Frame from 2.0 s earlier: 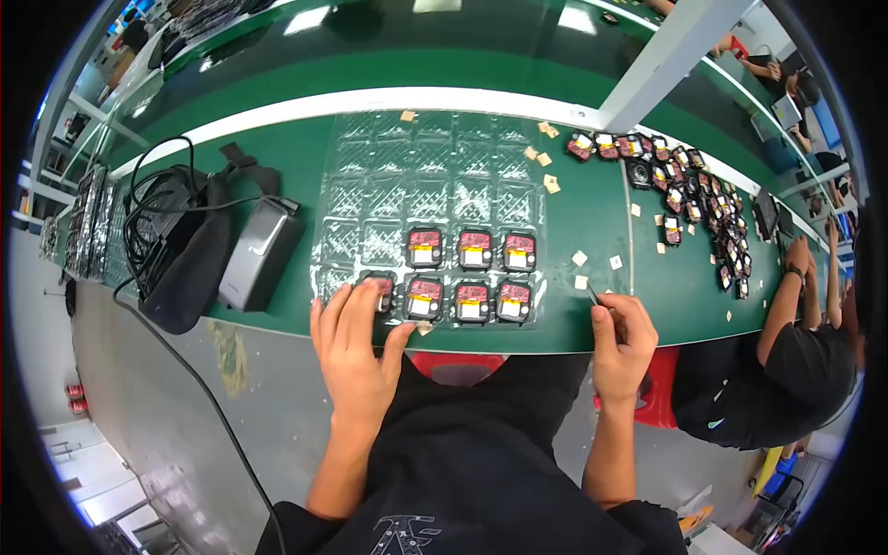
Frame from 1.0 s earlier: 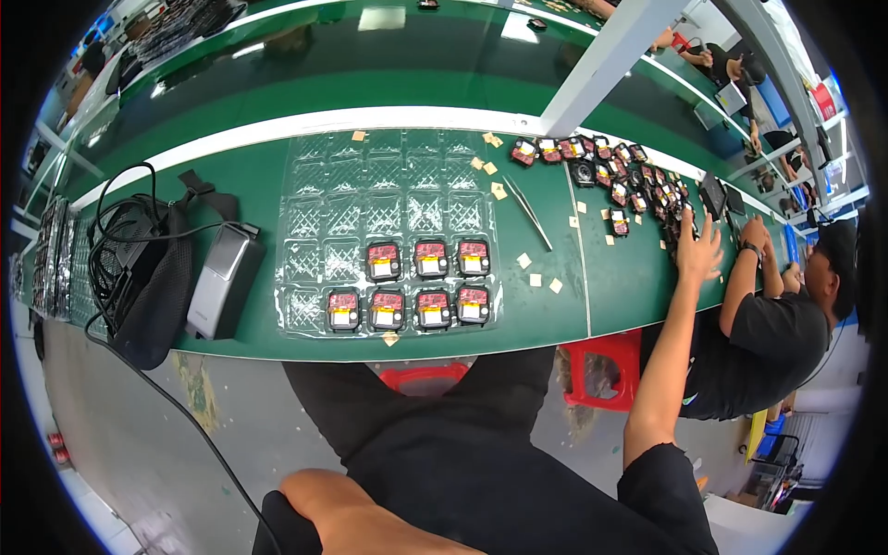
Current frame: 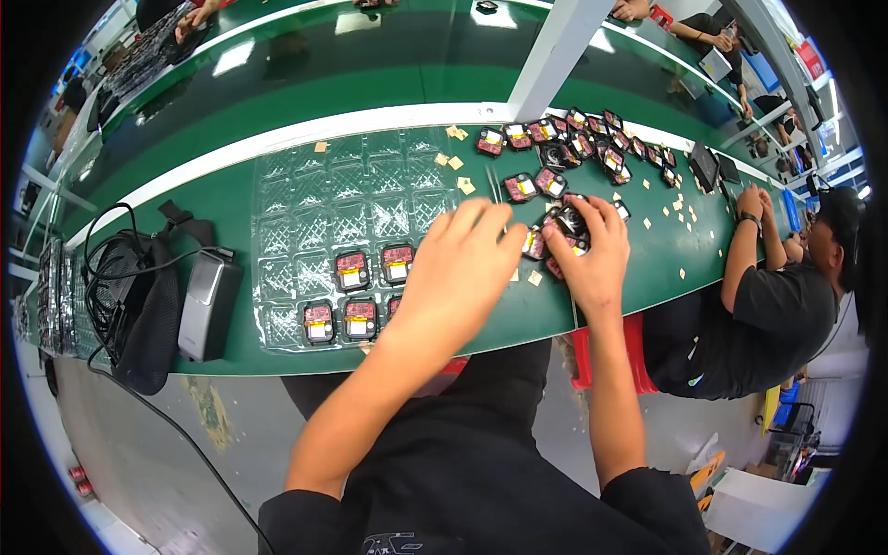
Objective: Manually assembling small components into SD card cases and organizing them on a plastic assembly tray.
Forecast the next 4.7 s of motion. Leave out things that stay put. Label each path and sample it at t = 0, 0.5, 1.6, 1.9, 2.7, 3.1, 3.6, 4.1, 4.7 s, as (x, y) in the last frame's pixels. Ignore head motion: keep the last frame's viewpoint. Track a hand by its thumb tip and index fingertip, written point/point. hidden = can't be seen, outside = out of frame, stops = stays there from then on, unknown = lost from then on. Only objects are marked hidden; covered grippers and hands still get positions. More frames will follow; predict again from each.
metal tweezers: hidden hidden (480, 333) (460, 359) (508, 270) (477, 361) (428, 336) stops
black case with red and yellow insert: (534, 243) (511, 253) (510, 252) (510, 252) (509, 261) (445, 360) (397, 345) (414, 348) (419, 347)
black case with round silver center: (569, 222) (550, 226) stops
left hand: (499, 255)/(518, 235) (483, 222)/(486, 201) (482, 345)/(477, 311) (457, 367)/(457, 338) (440, 381)/(433, 348) (453, 402)/(437, 320) (388, 365)/(398, 301) (405, 369)/(412, 313) (412, 365)/(415, 314)
right hand: (551, 232)/(575, 203) (534, 241)/(558, 211) (518, 339)/(539, 276) (462, 379)/(460, 332) (494, 277)/(521, 238) (451, 393)/(460, 350) (452, 342)/(453, 320) (457, 342)/(450, 329) (460, 344)/(456, 330)

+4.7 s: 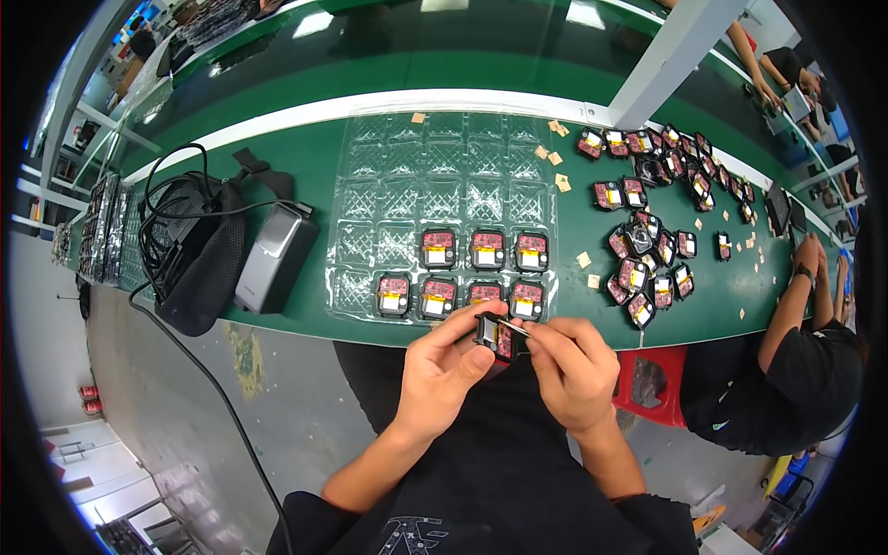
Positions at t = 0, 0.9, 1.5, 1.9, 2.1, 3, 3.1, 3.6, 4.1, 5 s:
metal tweezers: (516, 327) (520, 331) (615, 276) (642, 269) (640, 269) (652, 267) (647, 284) (577, 312) (493, 340) (493, 346)
black case with red and yellow insert: (499, 337) (503, 340) (397, 333) (355, 299) (356, 295) stops
black case with red and yellow insert: (633, 273) (633, 273) hidden hidden hidden (637, 265) (622, 284) (486, 383) (449, 351) (462, 356)
left hand: (487, 353)/(493, 302) (493, 352)/(497, 305) (406, 358)/(383, 300) (367, 317)/(350, 307) (373, 314)/(359, 300) (459, 363)/(450, 337) (478, 376)/(473, 343) (474, 391)/(495, 359) (449, 371)/(454, 309) (466, 377)/(460, 318)
right hand: (532, 340)/(533, 326) (530, 343)/(531, 328) (598, 290)/(621, 259) (629, 284)/(651, 258) (632, 283)/(649, 252) (644, 270)/(650, 246) (625, 288)/(630, 262) (507, 379)/(503, 325) (514, 351)/(512, 338) (513, 355)/(511, 345)

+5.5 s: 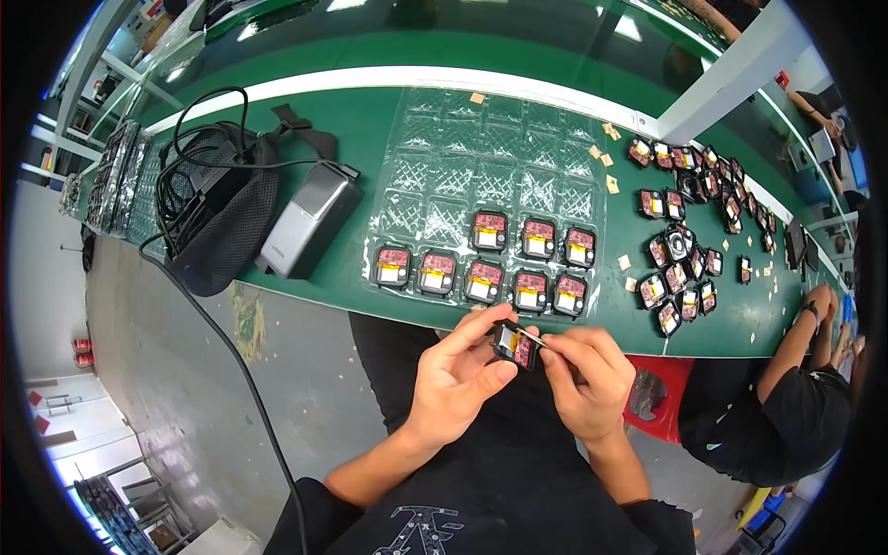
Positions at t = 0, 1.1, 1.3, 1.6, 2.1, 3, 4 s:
metal tweezers: (534, 339) (656, 317) (653, 312) (623, 306) (605, 311) (593, 351) (558, 336)
black case with red and yellow insert: (516, 344) (485, 319) (464, 243) (441, 221) (438, 214) (456, 219) (456, 219)
black case with red and yellow insert: (651, 290) (651, 290) (654, 294) (636, 292) (629, 298) (563, 347) (555, 344)
left hand: (511, 368)/(505, 305) (487, 340)/(475, 288) (464, 267)/(456, 254) (428, 248)/(429, 226) (414, 234)/(419, 224) (542, 363)/(553, 311) (544, 371)/(537, 313)
right hand: (545, 350)/(550, 340) (642, 308)/(659, 293) (639, 312)/(658, 297) (614, 310)/(632, 297) (605, 317)/(629, 300) (561, 373)/(587, 339) (567, 346)/(573, 336)

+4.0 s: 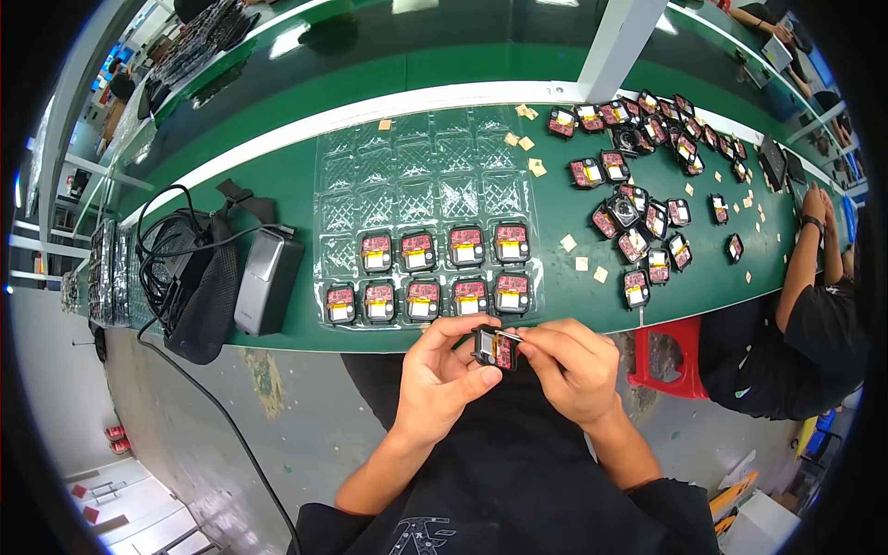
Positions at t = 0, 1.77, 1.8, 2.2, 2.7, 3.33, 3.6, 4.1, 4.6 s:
metal tweezers: (511, 336) (511, 332) (511, 332) (506, 334) (634, 309) (601, 367) (550, 422) (552, 358) (506, 352)
black case with red and yellow insert: (495, 348) (493, 340) (493, 340) (494, 340) (342, 280) (336, 257) stops
black case with red and yellow insert: (635, 289) (635, 289) (635, 289) (635, 289) (638, 297) (571, 333) (507, 390) (482, 369) (485, 363)
left hand: (496, 375)/(484, 319) (497, 366)/(483, 316) (498, 367)/(484, 316) (496, 362)/(481, 314) (357, 293)/(327, 273) (385, 311)/(368, 281) (466, 364)/(521, 349) (465, 385)/(493, 327) (481, 394)/(478, 324)
right hand: (524, 344)/(524, 333) (526, 340)/(529, 328) (526, 340)/(529, 329) (523, 344)/(525, 333) (625, 308)/(640, 289) (560, 354)/(584, 328) (514, 402)/(523, 381) (529, 375)/(535, 342) (525, 359)/(527, 347)

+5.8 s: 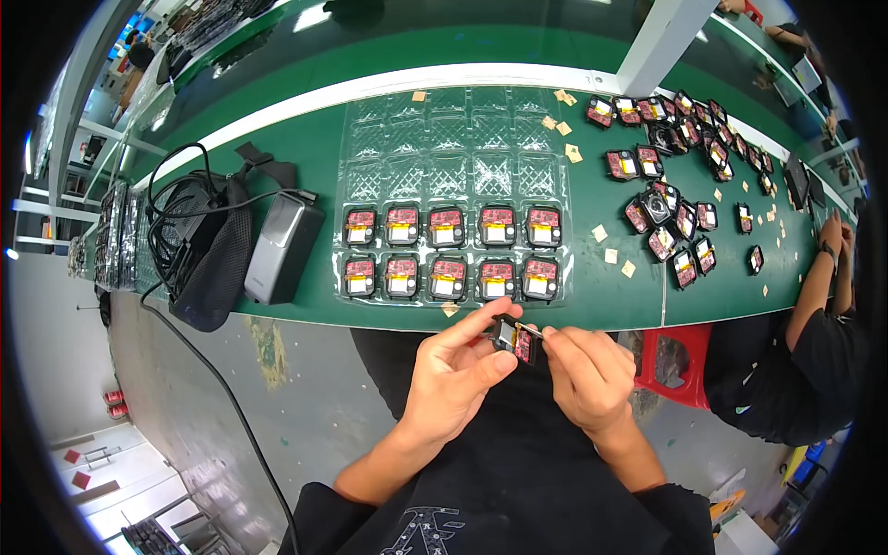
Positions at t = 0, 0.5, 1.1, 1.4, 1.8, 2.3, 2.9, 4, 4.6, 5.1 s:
metal tweezers: (534, 333) (534, 332) (535, 331) (540, 331) (538, 333) (537, 330) (646, 275) (558, 337) (543, 323) (543, 328)
black case with red and yellow insert: (515, 339) (513, 335) (517, 338) (522, 338) (519, 339) (512, 337) (366, 186) (362, 179) stops
black case with red and yellow insert: (660, 243) (660, 243) (660, 243) (660, 243) (660, 243) (660, 243) (656, 246) (517, 333) stops
left hand: (506, 358)/(505, 298) (508, 353)/(508, 295) (512, 355)/(510, 297) (521, 357)/(517, 297) (520, 360)/(515, 301) (514, 359)/(502, 295) (387, 199)/(365, 197) (518, 360)/(516, 300) stops
right hand: (552, 338)/(554, 330) (551, 339)/(552, 328) (546, 341)/(550, 330) (552, 339)/(557, 328) (552, 341)/(556, 329) (555, 336)/(558, 321) (633, 282)/(655, 259) (548, 350)/(565, 325) (554, 329)/(562, 319) (553, 336)/(558, 325)

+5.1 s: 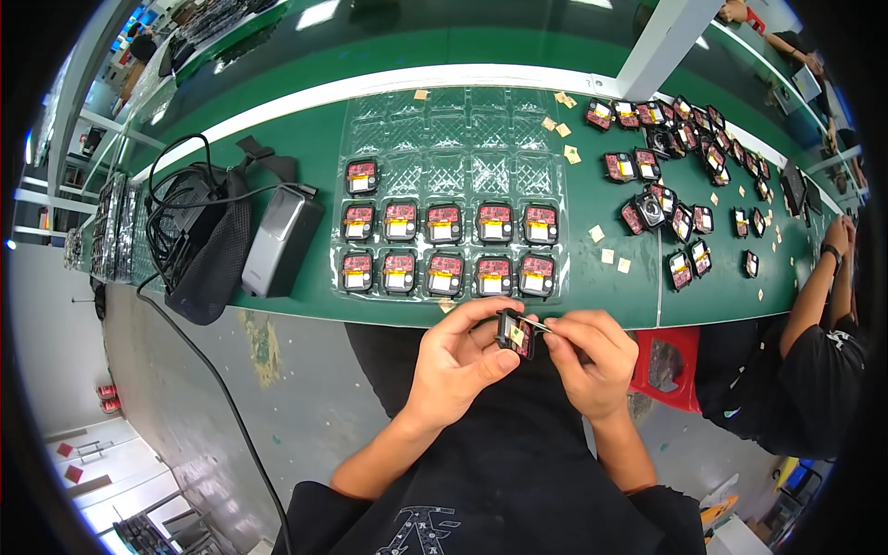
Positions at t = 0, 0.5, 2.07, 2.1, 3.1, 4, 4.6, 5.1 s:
metal tweezers: (538, 326) hidden (524, 321) (523, 322) (628, 281) (606, 337) (560, 324) (552, 314)
black case with red and yellow insert: (516, 334) (518, 336) (512, 325) (511, 326) (403, 174) stops
black case with red and yellow insert: (631, 218) (631, 218) (631, 218) (631, 218) (626, 270) (560, 314) (534, 326) (524, 322)
black case with round silver center: (649, 210) (649, 210) (649, 210) (649, 210) (630, 240) (592, 254) stops
left hand: (516, 358)/(514, 303) (517, 358)/(513, 302) (515, 346)/(507, 296) (514, 346)/(505, 296) (409, 196)/(398, 186) (558, 353)/(550, 274) (540, 362)/(532, 290) (532, 355)/(519, 287)

